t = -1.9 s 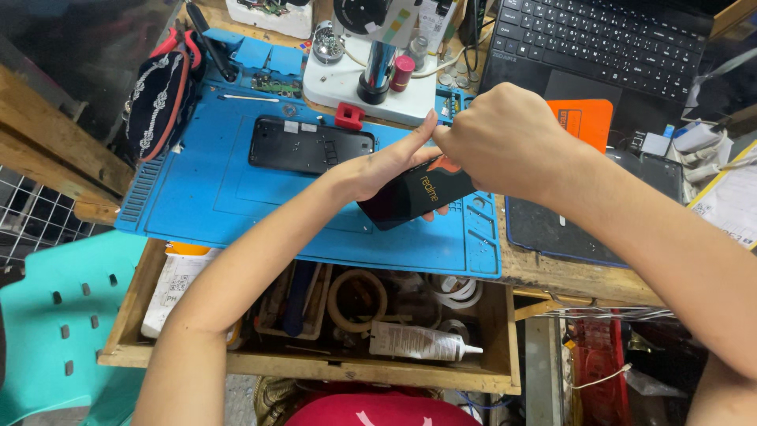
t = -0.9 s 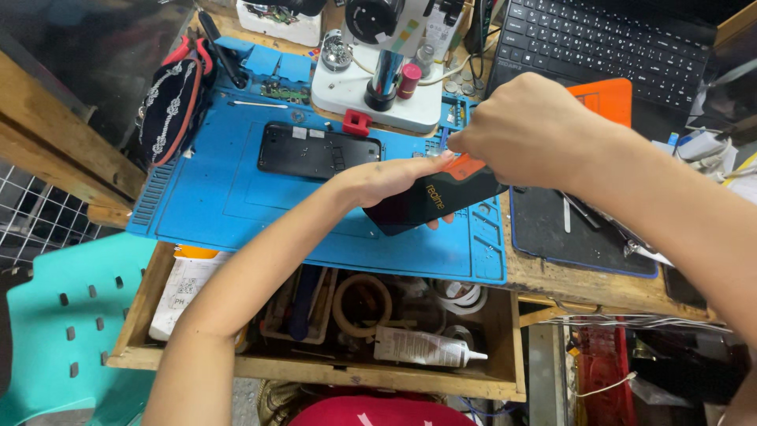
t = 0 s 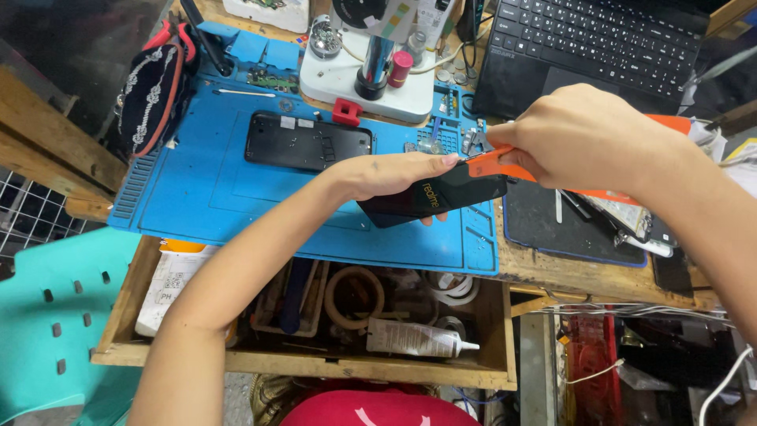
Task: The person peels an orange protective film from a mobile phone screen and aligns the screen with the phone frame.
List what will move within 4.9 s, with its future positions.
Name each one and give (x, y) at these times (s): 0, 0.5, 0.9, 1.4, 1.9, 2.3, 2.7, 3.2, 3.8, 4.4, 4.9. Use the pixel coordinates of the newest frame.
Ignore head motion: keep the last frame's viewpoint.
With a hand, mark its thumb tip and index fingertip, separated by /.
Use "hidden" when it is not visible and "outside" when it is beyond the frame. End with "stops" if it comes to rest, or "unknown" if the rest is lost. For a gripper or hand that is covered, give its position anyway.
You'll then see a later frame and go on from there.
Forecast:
orange protective film: (568, 178) (559, 192) (563, 194) (542, 183) (549, 197) (552, 193) (545, 199) (542, 200) (536, 206) stops
right hand: (509, 157)/(506, 147) (501, 172)/(510, 151) (507, 169)/(519, 153) (517, 172)/(523, 159) (518, 172)/(518, 162) (521, 163)/(519, 152) (519, 169)/(522, 160) (518, 171)/(515, 160) (511, 172)/(508, 161) (505, 169)/(523, 165) (507, 167)/(521, 165)

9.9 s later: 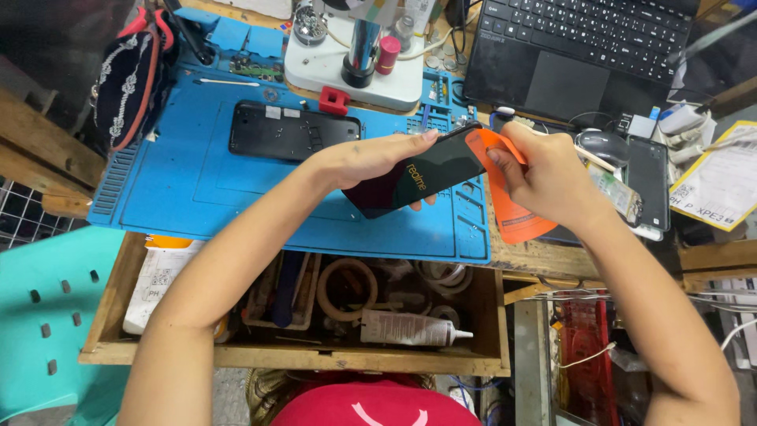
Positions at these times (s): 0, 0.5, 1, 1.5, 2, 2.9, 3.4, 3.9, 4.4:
right hand: (494, 153)/(510, 154) (495, 150)/(506, 149) (492, 153)/(511, 154) (493, 153)/(509, 156) (493, 153)/(507, 155) (493, 153)/(507, 160) (499, 161)/(501, 160) (504, 163)/(497, 160) (503, 168)/(499, 162)

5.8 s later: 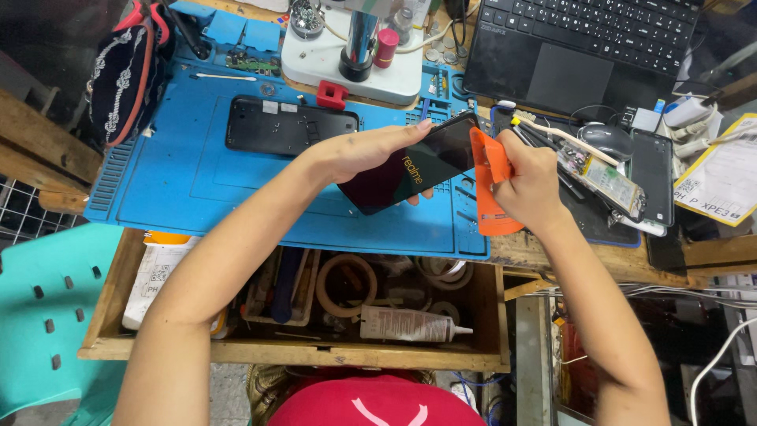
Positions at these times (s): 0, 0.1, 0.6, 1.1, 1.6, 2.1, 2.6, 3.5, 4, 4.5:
orange protective film: (490, 183) (489, 183) (487, 183) (486, 182) (485, 177) (495, 171) (492, 165) (489, 153) (486, 149) (480, 143)
left hand: (429, 121)/(438, 168) (429, 120)/(438, 168) (428, 119)/(439, 168) (424, 118)/(436, 167) (419, 116)/(438, 163) (414, 116)/(434, 168) (407, 111)/(441, 153) (404, 112)/(449, 141) (406, 115)/(455, 152) (408, 117)/(455, 156)
right hand: (500, 167)/(502, 163) (497, 166)/(501, 163) (496, 165)/(499, 160) (495, 165)/(498, 161) (495, 147)/(494, 152) (499, 141)/(503, 132) (495, 131)/(504, 134) (485, 127)/(501, 121) (483, 122)/(496, 110) (476, 111)/(488, 110)

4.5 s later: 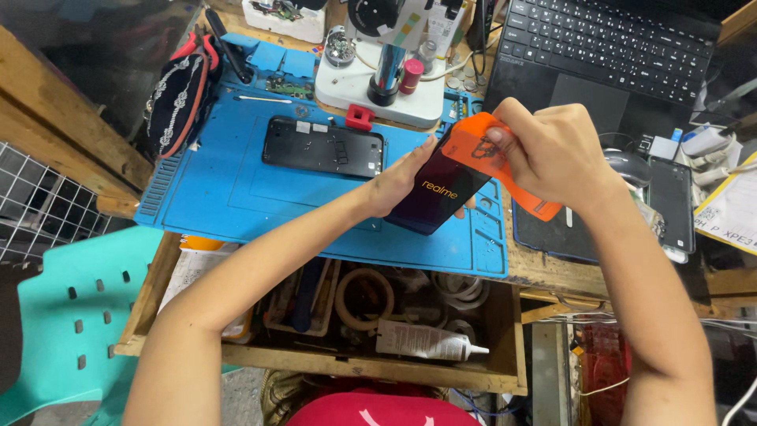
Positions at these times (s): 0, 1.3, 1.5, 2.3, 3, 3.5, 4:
orange protective film: (499, 160) (503, 141) (500, 138) (489, 131) (494, 135) (491, 136) (485, 140)
left hand: (431, 135)/(475, 172) (429, 147)/(470, 169) (422, 142)/(463, 152) (418, 141)/(434, 139) (418, 140)/(440, 145) (416, 141)/(433, 158) (414, 141)/(430, 157)
right hand: (496, 130)/(507, 129) (540, 151)/(565, 103) (522, 158)/(542, 129) (508, 137)/(531, 124) (512, 153)/(529, 138) (511, 154)/(526, 149) (504, 158)/(514, 151)

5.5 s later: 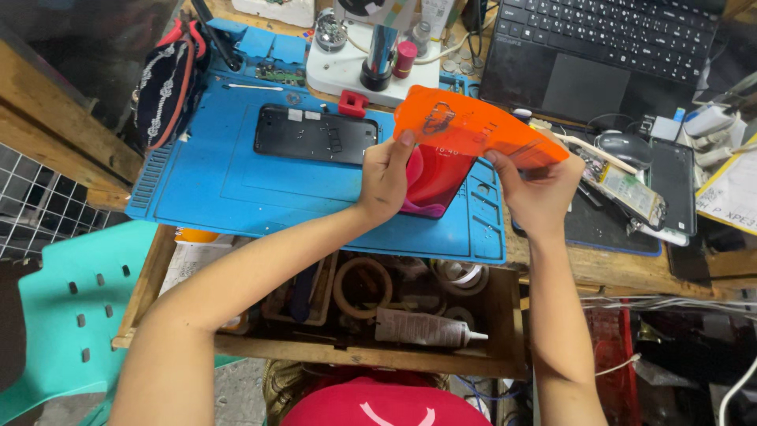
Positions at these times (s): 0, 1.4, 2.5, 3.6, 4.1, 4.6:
orange protective film: (475, 128) (477, 127) (477, 134) (468, 137) (465, 142) (465, 143)
left hand: (406, 133)/(406, 163) (390, 133)/(431, 129) (413, 120)/(469, 141) (422, 128)/(468, 150) (425, 130)/(458, 145) (424, 128)/(457, 142)
right hand: (490, 151)/(499, 142) (488, 152)/(495, 143) (482, 159)/(491, 139) (472, 157)/(482, 146) (468, 155)/(484, 147) (466, 157)/(482, 149)

